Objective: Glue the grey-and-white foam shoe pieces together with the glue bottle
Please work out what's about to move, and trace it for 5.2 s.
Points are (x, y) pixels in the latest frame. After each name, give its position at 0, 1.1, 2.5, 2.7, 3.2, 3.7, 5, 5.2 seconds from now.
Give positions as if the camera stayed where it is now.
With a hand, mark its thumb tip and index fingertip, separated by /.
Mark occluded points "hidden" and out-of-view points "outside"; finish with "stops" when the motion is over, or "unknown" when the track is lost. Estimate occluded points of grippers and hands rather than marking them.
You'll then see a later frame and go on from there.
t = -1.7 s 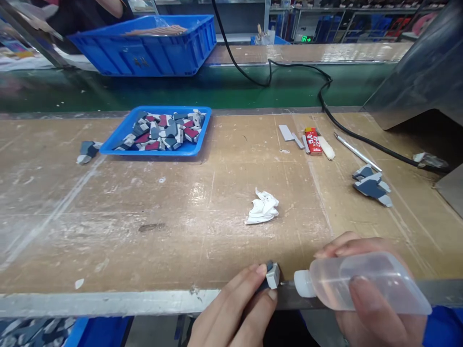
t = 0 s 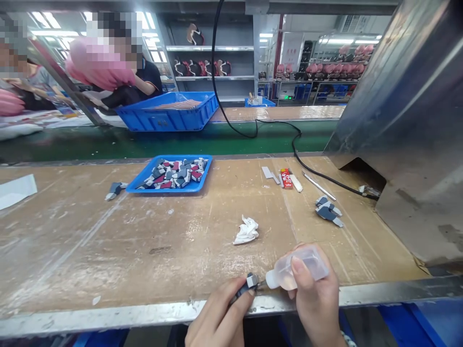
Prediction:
clear plastic glue bottle: (298, 269) (303, 271) (295, 267) (305, 267) (310, 234) (309, 245) stops
grey-and-white foam shoe piece: hidden (251, 276) (247, 273) (246, 274) (247, 281) outside hidden hidden
right hand: (291, 255)/(293, 263) (288, 261)/(296, 267) (276, 266)/(284, 261) (285, 264)/(294, 259) (300, 245)/(316, 223) unknown

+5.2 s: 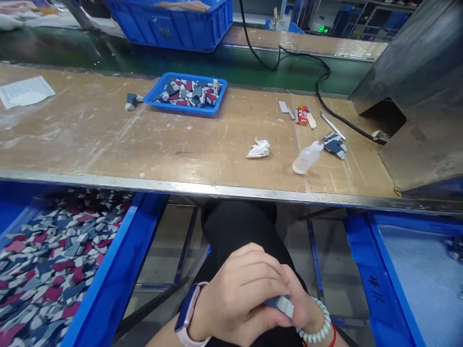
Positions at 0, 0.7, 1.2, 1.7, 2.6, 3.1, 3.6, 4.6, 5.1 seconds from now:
grey-and-white foam shoe piece: (280, 306) (277, 323) (279, 316) (279, 310) (274, 309) (274, 309) (271, 307) (271, 288) (269, 287)
left hand: (301, 336)/(298, 300) (288, 339)/(291, 318) (295, 337)/(292, 314) (294, 330)/(292, 305) (294, 334)/(290, 312) (293, 325)/(291, 303) (294, 328)/(291, 306) (292, 304)/(282, 284) (290, 308)/(279, 283)

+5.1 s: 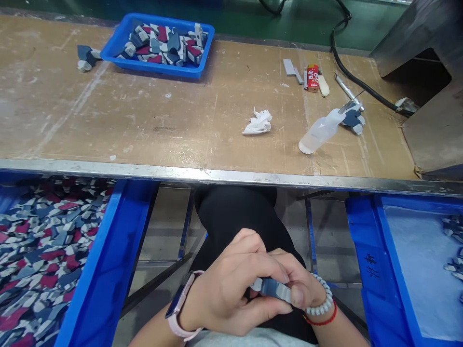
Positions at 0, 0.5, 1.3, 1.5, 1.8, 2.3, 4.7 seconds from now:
left hand: (297, 317)/(284, 286) (296, 312)/(283, 284) (290, 305)/(273, 305) (290, 302)/(270, 305) (291, 300)/(267, 302) (299, 321)/(274, 288) outside
right hand: (295, 318)/(257, 305) (296, 309)/(259, 305) (295, 317)/(285, 286) (296, 315)/(286, 281) (296, 313)/(273, 293) (301, 315)/(260, 299) (255, 280)/(233, 259)

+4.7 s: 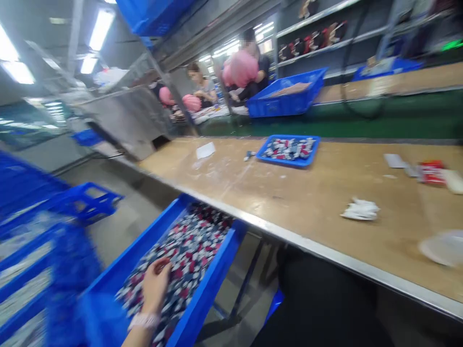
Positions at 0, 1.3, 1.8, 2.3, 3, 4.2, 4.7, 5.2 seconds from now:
clear plastic glue bottle: (445, 248) (445, 248) (445, 248) (445, 248) (445, 248) outside outside (446, 241)
grey-and-white foam shoe piece with maroon panel: hidden outside outside (423, 331) (370, 243) (366, 230) (368, 226) (368, 225)
right hand: outside/(331, 340) outside outside (395, 346)/(382, 318) (457, 253)/outside outside outside/(454, 250) (443, 233)/(432, 243)

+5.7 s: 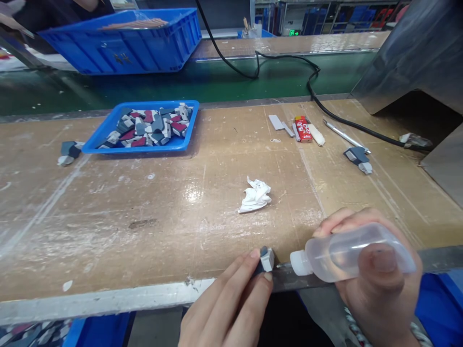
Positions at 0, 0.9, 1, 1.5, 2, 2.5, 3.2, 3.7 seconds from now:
clear plastic glue bottle: (351, 254) (367, 236) (369, 237) (373, 248) (352, 246) (340, 244) (345, 256) (362, 262)
left hand: (248, 291)/(269, 283) (251, 277)/(261, 279) (254, 277)/(264, 276) (264, 278)/(269, 272) (255, 261)/(260, 279) (248, 254)/(253, 272) (248, 254)/(252, 276) (248, 257)/(252, 278)
right hand: (360, 244)/(335, 244) (386, 222)/(340, 215) (380, 226)/(343, 218) (380, 222)/(341, 231) (343, 226)/(336, 239) (334, 237)/(326, 235) (340, 257)/(321, 241) (365, 256)/(335, 238)

